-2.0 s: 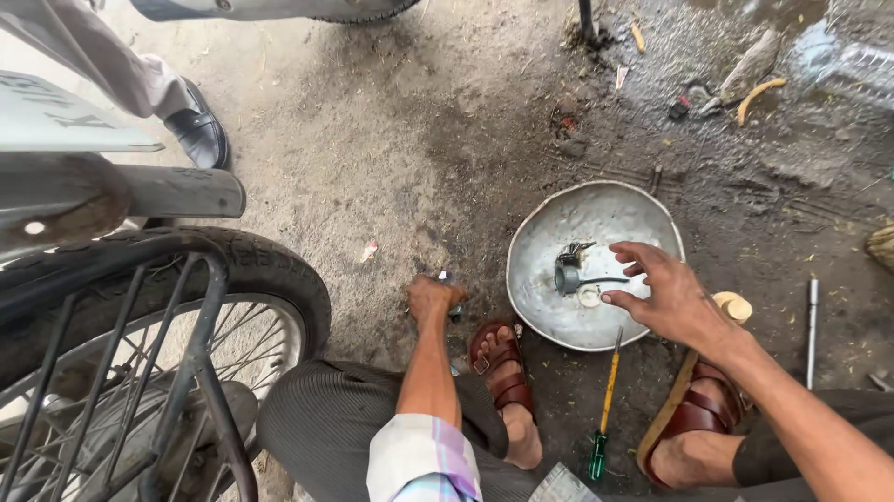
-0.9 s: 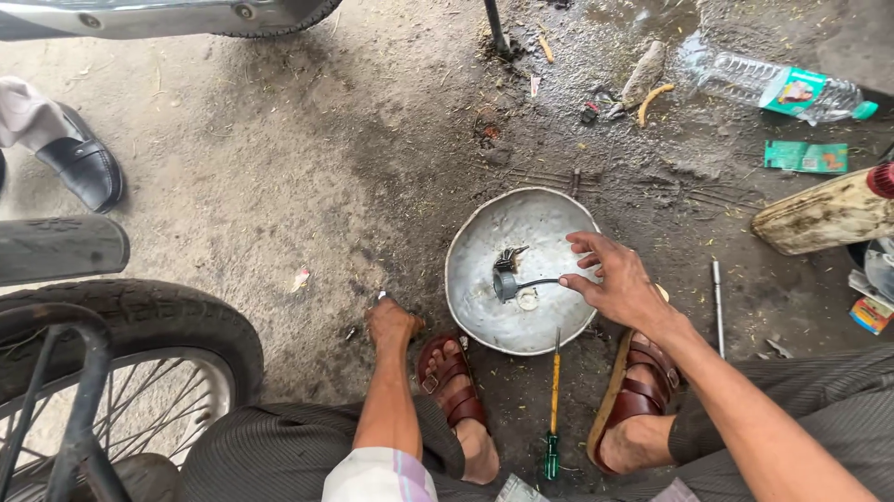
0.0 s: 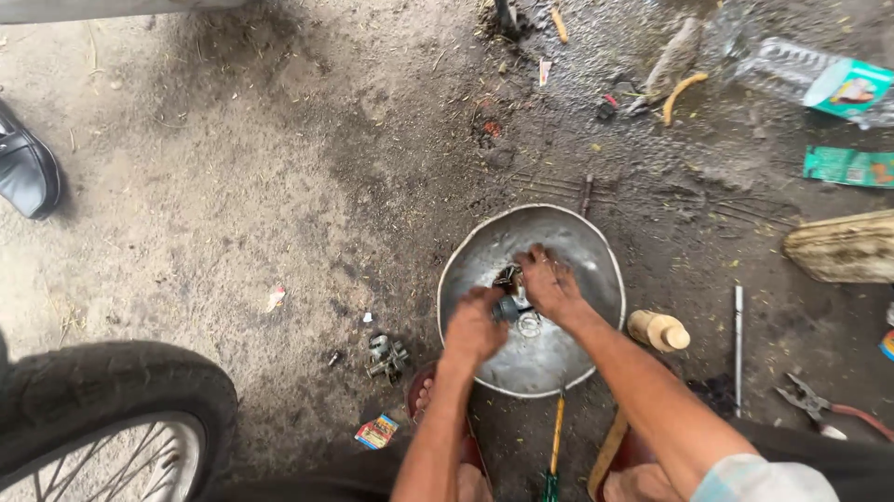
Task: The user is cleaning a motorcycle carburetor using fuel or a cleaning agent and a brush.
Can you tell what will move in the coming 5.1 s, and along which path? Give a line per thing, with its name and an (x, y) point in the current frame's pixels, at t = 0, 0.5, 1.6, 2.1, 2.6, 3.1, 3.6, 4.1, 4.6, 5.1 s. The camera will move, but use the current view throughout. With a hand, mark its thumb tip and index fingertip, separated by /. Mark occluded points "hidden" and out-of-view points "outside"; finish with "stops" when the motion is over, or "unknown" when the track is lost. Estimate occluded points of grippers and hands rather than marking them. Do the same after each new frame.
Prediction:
small brass carburetor jets: hidden hidden hidden hidden (496, 296) (498, 375) (464, 331) (519, 337) (561, 342) (589, 384)
left hand: (503, 319)/(500, 292) (504, 312)/(498, 291) (502, 326)/(493, 305) (504, 320)/(493, 301) (489, 301)/(489, 285) (488, 353)/(489, 334) (454, 332)/(461, 298) (447, 293)/(471, 281) (547, 346)/(538, 332) (580, 366)/(566, 384)
right hand: (526, 276)/(516, 256) (511, 288)/(504, 284) (513, 285)/(508, 275) (513, 282)/(512, 271) (507, 304)/(500, 290) (518, 377)/(514, 369) (531, 290)/(533, 289) (502, 288)/(511, 284) (576, 327)/(571, 317) (607, 392)/(618, 394)

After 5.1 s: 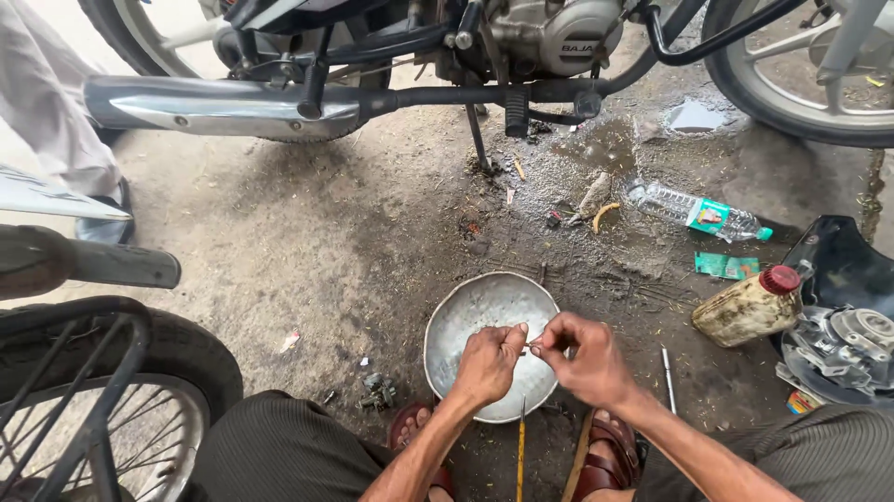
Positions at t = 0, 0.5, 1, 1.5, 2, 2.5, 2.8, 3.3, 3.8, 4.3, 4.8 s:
small beige plastic bottle: (602, 376) (602, 376) (602, 376) (602, 376) (602, 376) (587, 376) (617, 317) (561, 303) (565, 313) (563, 313) (574, 313)
small brass carburetor jets: (528, 344) (530, 343) (530, 346) (524, 339) (499, 342) (476, 345) (473, 341) (484, 338) (496, 335) (508, 332) (515, 324)
left hand: (521, 327)/(514, 352) (527, 325)/(518, 359) (527, 326)/(520, 360) (518, 323)/(510, 354) (524, 327)/(523, 347) (482, 328)/(488, 318) (470, 317)/(480, 318) (501, 327)/(514, 333) (505, 330)/(518, 327) (506, 326)/(516, 322) (509, 325)/(509, 317)
right hand: (540, 351)/(546, 349) (541, 341)/(532, 349) (539, 353)/(539, 356) (535, 348)/(532, 339) (552, 318)/(555, 339) (583, 369)/(586, 358) (622, 316)/(625, 330) (550, 328)/(555, 292) (542, 326)/(561, 304) (544, 322)/(555, 307) (563, 315)/(571, 303)

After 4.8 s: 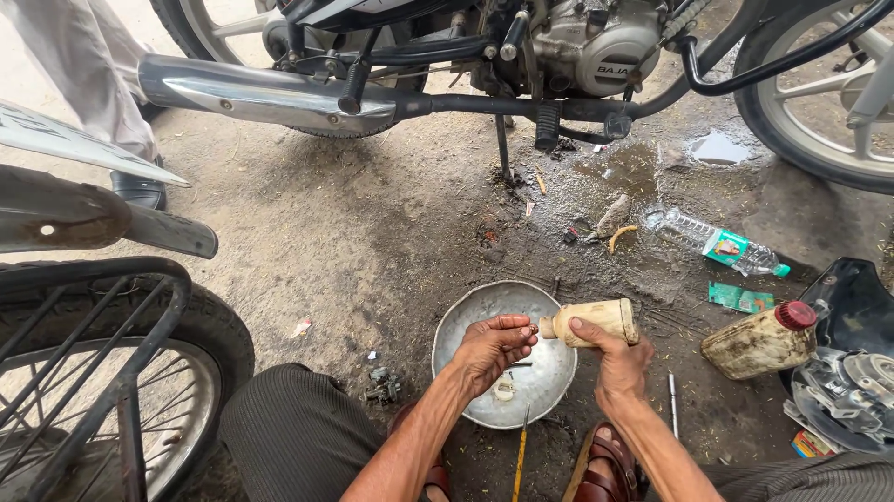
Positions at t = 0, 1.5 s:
small beige plastic bottle: (592, 323) (588, 390)
right hand: (582, 324)/(590, 314) (551, 334)/(550, 318)

